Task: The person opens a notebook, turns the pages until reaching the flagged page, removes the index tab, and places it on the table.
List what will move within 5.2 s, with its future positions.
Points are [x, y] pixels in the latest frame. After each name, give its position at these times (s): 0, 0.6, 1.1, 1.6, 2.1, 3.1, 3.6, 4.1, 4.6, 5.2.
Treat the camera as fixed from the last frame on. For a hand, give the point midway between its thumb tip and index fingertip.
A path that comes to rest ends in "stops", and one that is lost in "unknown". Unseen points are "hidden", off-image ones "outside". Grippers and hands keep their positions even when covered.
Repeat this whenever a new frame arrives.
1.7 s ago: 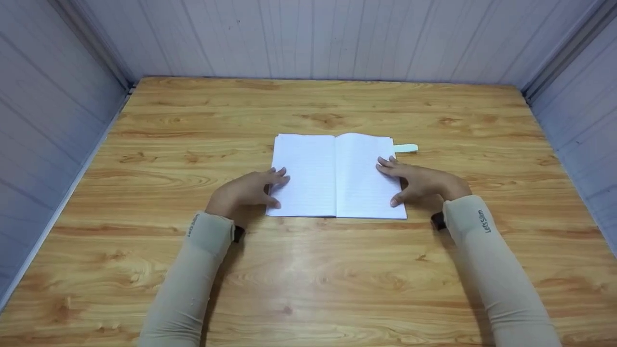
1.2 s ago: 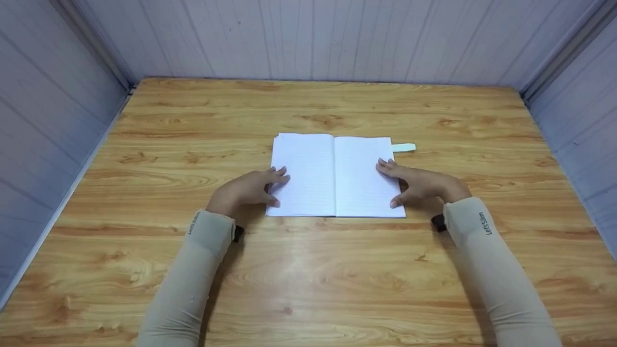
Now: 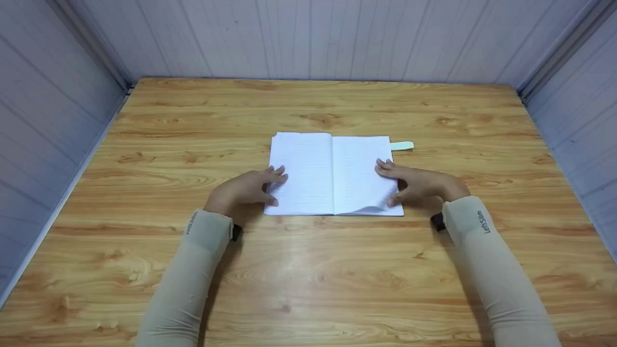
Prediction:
white lined notebook page: [364, 173] [364, 173] [365, 173] [365, 173] [364, 170] [363, 169] [365, 165] [362, 153] [345, 153] [331, 161]

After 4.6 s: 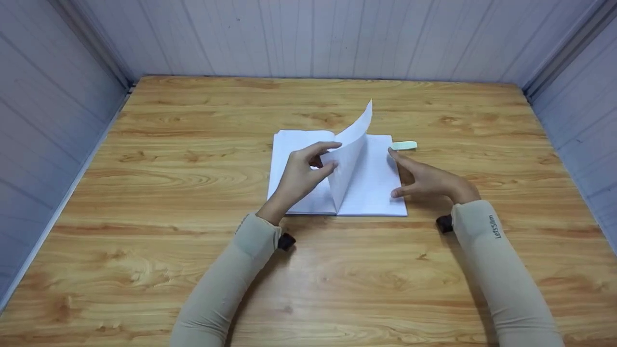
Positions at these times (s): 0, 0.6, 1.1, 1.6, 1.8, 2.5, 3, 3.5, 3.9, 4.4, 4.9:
white lined notebook page: [348, 153] [333, 161] [325, 158] [315, 163] [313, 168] [304, 172] stops
left hand: [336, 153] [317, 153] [310, 157] [305, 166] [303, 173] [291, 187] stops

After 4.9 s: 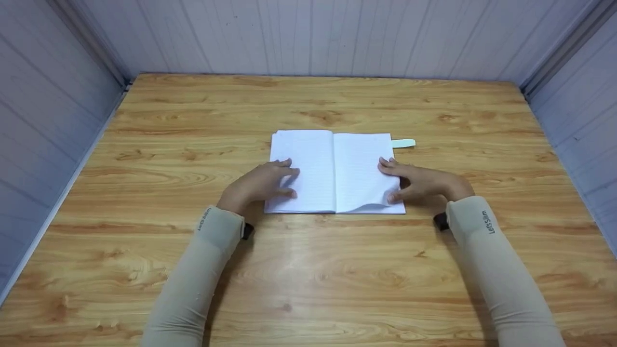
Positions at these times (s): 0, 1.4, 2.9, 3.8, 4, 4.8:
white lined notebook page: hidden [365, 168] [367, 152] [346, 152] [337, 155] [327, 156]
left hand: [295, 181] [371, 196] [366, 169] [335, 148] [326, 148] [313, 145]

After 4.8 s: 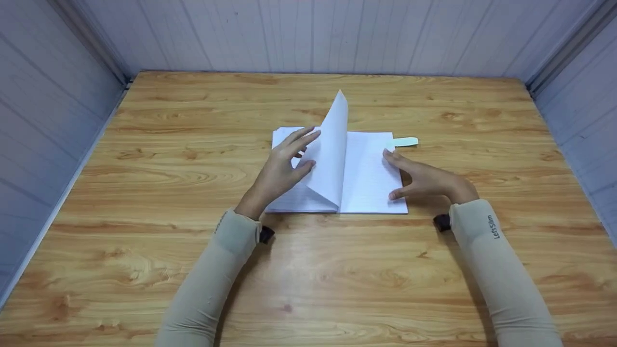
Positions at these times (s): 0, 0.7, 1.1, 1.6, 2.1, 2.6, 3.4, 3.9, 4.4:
white lined notebook page: [329, 155] [315, 164] [305, 171] stops
left hand: [314, 145] [304, 172] [293, 184] stops

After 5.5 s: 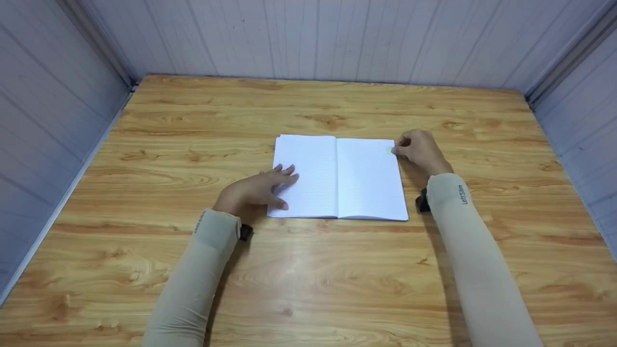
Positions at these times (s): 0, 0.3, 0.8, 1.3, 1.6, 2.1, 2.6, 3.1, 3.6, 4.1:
pale green index tab: [395, 150] [396, 150] [399, 151] [404, 152] [407, 154] [412, 156] [414, 159] stops
right hand: [392, 149] [393, 148] [396, 147] [402, 147] [405, 149] [410, 152] stops

